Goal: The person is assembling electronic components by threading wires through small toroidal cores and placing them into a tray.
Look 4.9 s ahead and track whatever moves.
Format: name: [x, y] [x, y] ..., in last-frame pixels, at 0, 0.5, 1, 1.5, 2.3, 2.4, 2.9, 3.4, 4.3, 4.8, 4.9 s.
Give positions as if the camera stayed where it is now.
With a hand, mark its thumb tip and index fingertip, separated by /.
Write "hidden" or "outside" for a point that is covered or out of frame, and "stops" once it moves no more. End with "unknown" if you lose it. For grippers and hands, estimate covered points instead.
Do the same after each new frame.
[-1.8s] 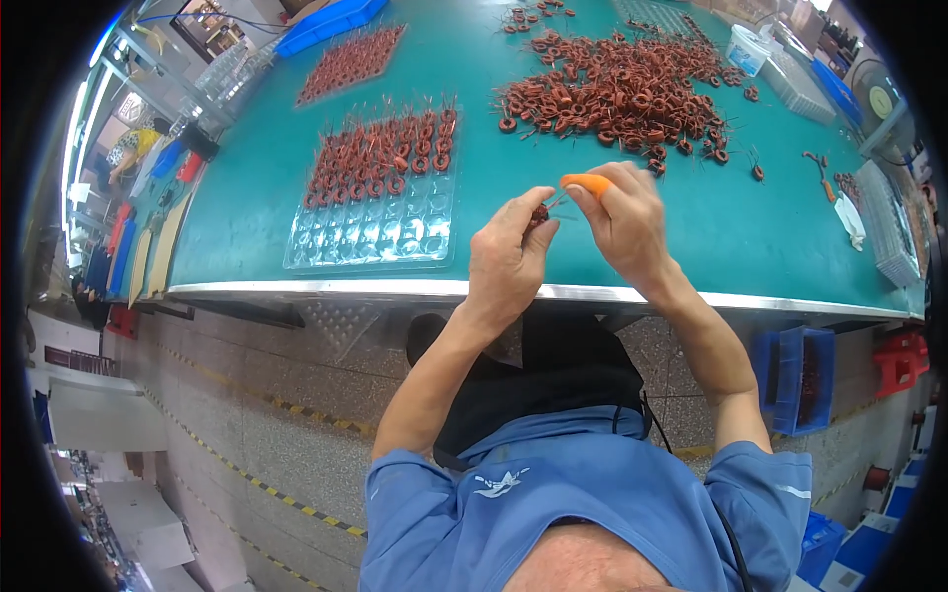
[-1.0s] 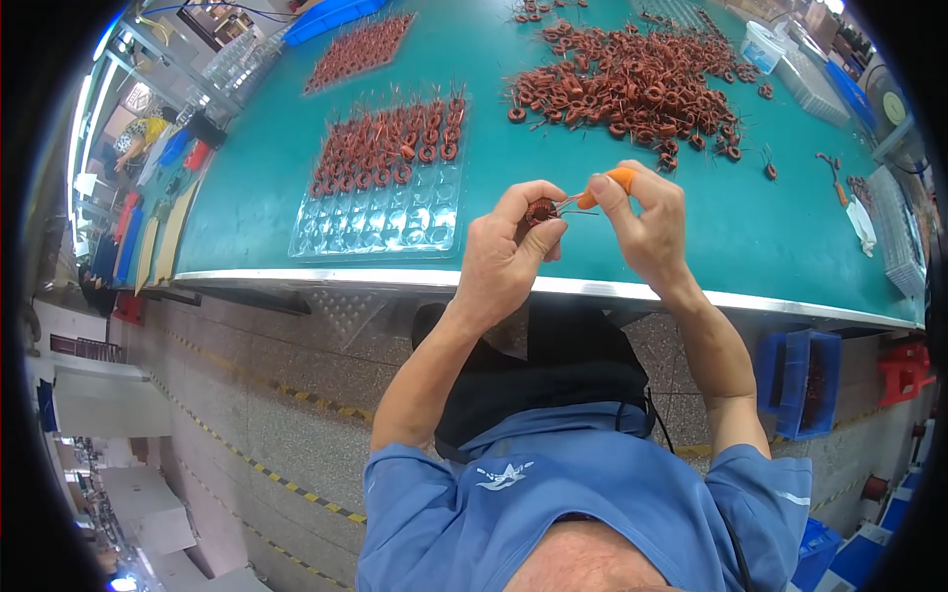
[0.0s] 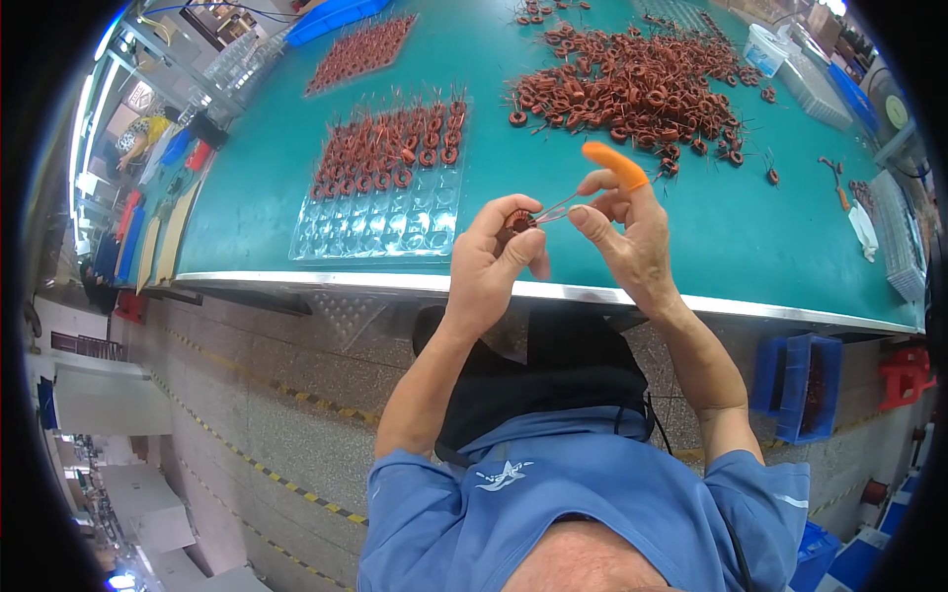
copper-wound toroidal coil: [521, 222] [522, 230] [523, 226] [554, 220] [540, 257] [532, 237] [530, 230] [531, 243] [543, 276] hidden hidden
left hand: [537, 226]/[536, 206] [539, 238]/[548, 224] [539, 220]/[551, 211] [566, 222]/[563, 206] [545, 271]/[539, 259] [545, 249]/[531, 223] [547, 229]/[551, 217] [535, 234]/[555, 231] [536, 256]/[566, 269] [392, 195]/[397, 192] [395, 177]/[393, 173]
right hand: [584, 189]/[582, 176] [577, 225]/[565, 227] [579, 211]/[584, 195] [594, 205]/[576, 230] [557, 246]/[558, 258] [559, 226]/[559, 237] [559, 227]/[555, 230] [579, 198]/[552, 214] [591, 234]/[556, 235] [668, 163]/[674, 141] [666, 166]/[671, 147]

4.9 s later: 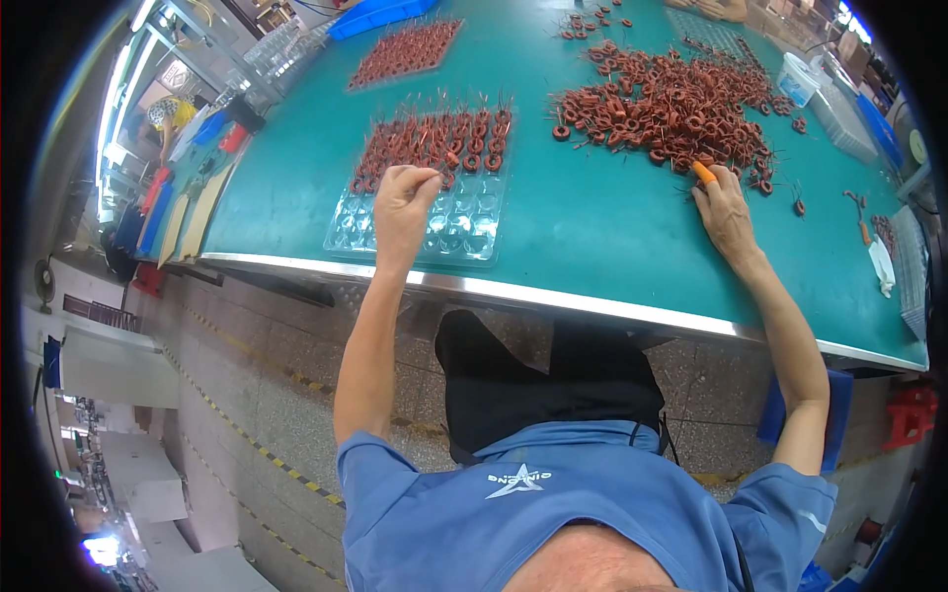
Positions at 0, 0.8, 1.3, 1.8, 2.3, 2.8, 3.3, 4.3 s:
copper-wound toroidal coil: hidden hidden [702, 219] [683, 220] [613, 253] [609, 265] [557, 256] [549, 273]
left hand: [438, 180]/[436, 175] [465, 171]/[461, 153] [543, 247]/[547, 232] [584, 277]/[588, 253] [622, 258]/[622, 247] [629, 279]/[626, 249] [579, 256]/[571, 240] [575, 282]/[572, 258]
right hand: [697, 190]/[703, 172] [727, 186]/[727, 166] [738, 162]/[731, 154] [704, 216]/[700, 203] [636, 241]/[631, 228] [627, 231]/[613, 232] [600, 248]/[604, 243] [590, 270]/[583, 261]

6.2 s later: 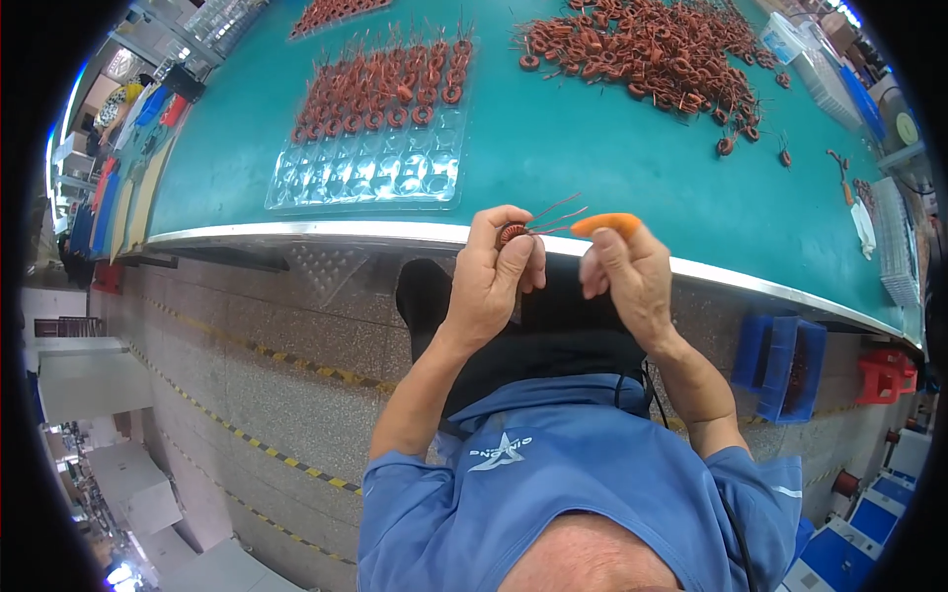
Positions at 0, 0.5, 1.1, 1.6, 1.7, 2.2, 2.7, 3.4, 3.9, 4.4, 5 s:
copper-wound toroidal coil: [514, 235] [530, 250] [539, 276] [536, 250] [537, 247] [541, 242] [538, 238] [477, 158] [441, 116] [449, 115] [449, 115]
left hand: [526, 240]/[531, 222] [539, 260]/[541, 231] [544, 300]/[551, 258] [556, 263]/[537, 234] [544, 258]/[546, 233] [543, 242]/[547, 211] [540, 233]/[555, 229] [417, 192]/[421, 192] [435, 112]/[430, 107] [435, 120]/[430, 112] [469, 209]/[447, 165]
right hand: [604, 224]/[589, 224] [579, 239]/[560, 260] [567, 237]/[561, 262] [575, 237]/[577, 243] [577, 230]/[574, 240] [573, 223]/[569, 233] [586, 215]/[568, 217] [668, 175]/[656, 167] [659, 190]/[658, 178] [656, 201]/[652, 186] [661, 191]/[656, 182]

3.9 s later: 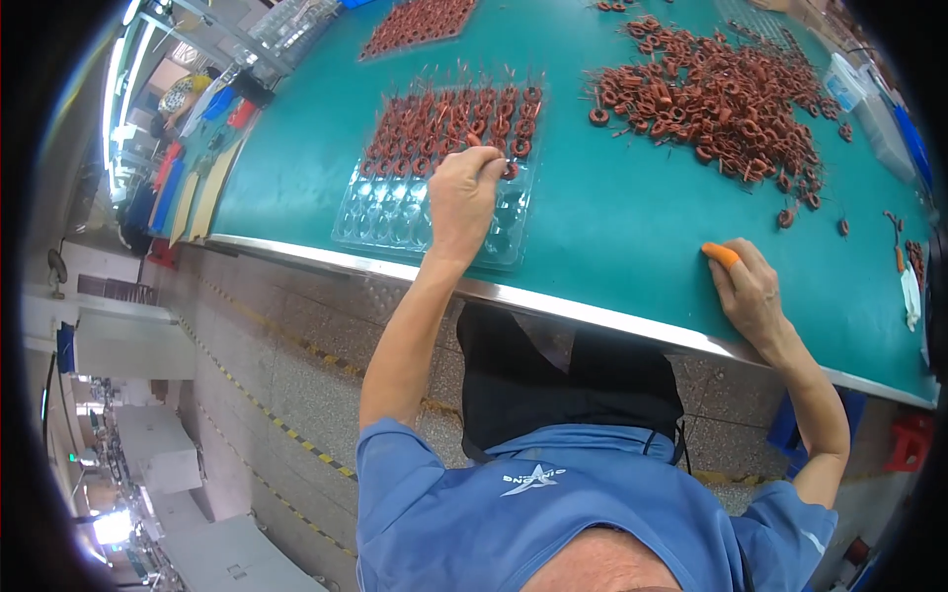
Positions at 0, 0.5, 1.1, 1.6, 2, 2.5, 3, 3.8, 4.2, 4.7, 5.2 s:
empty clear plastic tray: hidden hidden hidden hidden hidden hidden [446, 344] [446, 344] [446, 344] [446, 366] [403, 358]
left hand: [502, 164]/[498, 158] [502, 171]/[497, 162] [529, 266]/[511, 219] [540, 265]/[521, 217] [514, 276]/[498, 234] [525, 270]/[511, 222] [424, 363]/[422, 358] [475, 339]/[478, 338] [437, 338]/[424, 331] [436, 369]/[437, 361] [374, 391]/[380, 387]
right hand: [716, 263]/[716, 250] [711, 273]/[709, 259] [718, 263]/[714, 254] [728, 261]/[723, 253] [708, 267]/[708, 261] [720, 250]/[717, 238] [731, 253]/[725, 242] [749, 253]/[744, 244] [782, 265]/[783, 253] [782, 268]/[782, 256] [759, 253]/[758, 245]

